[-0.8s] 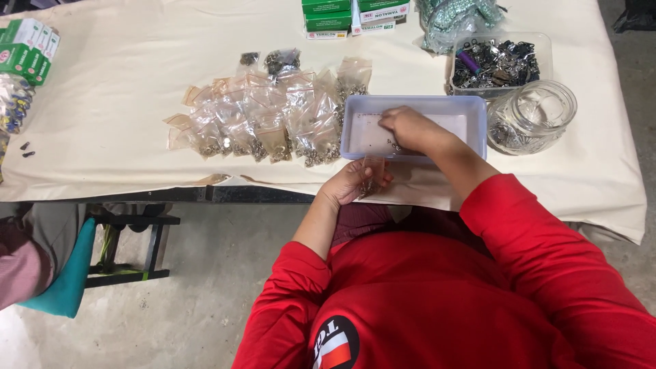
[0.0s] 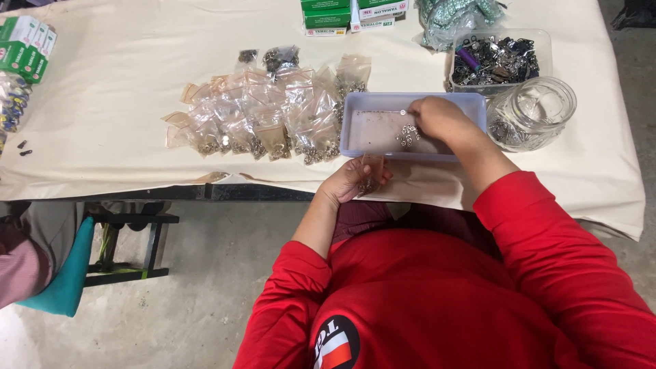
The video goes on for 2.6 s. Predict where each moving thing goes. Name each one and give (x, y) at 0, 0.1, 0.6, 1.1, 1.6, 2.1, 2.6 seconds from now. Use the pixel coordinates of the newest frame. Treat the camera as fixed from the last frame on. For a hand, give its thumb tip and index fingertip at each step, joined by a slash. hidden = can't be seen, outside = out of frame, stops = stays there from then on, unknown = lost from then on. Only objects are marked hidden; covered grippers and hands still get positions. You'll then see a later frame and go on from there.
small clear zip bag: (370, 174) (370, 172) (360, 121) (360, 118) (365, 111) (383, 121) (378, 120)
left hand: (371, 168)/(385, 160) (368, 166)/(385, 160) (372, 106)/(374, 98) (376, 109)/(368, 96) (384, 113)/(374, 95) (396, 128)/(387, 109) (396, 133)/(387, 108)
right hand: (416, 118)/(411, 115) (415, 125)/(409, 127) (417, 122)/(412, 121) (423, 149)/(425, 144) (420, 157)/(430, 152) (396, 147)/(415, 125) (416, 137)/(412, 137)

